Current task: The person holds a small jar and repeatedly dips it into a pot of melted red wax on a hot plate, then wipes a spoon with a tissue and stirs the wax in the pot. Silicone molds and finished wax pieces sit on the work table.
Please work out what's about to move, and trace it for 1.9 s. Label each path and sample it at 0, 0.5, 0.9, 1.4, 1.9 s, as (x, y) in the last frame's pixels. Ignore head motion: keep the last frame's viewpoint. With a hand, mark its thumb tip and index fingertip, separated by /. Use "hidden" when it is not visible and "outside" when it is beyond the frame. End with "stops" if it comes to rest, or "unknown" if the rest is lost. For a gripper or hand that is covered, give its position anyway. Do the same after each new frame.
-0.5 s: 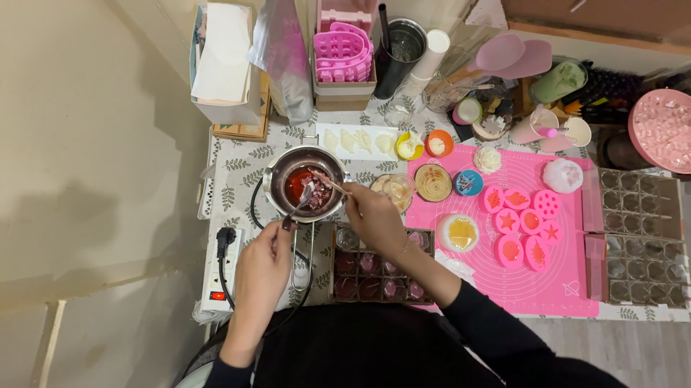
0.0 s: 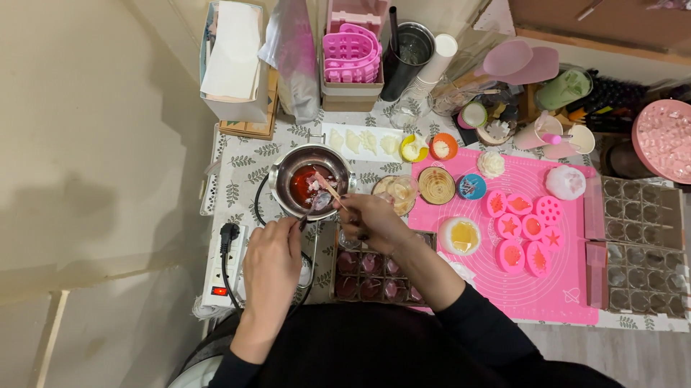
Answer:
metal spoon: (314, 207) (309, 204) (308, 204) (306, 199) (308, 194)
wooden stir stick: (330, 191) (328, 192) (327, 192) (327, 200) (317, 203)
left hand: (293, 229)/(292, 224) (290, 224)/(288, 215) (291, 224)/(291, 214) (289, 217)/(289, 211) (289, 214)/(288, 212)
right hand: (344, 200)/(336, 208) (340, 200)/(334, 209) (340, 207)/(333, 213) (342, 215)/(333, 221) (333, 222)/(334, 214)

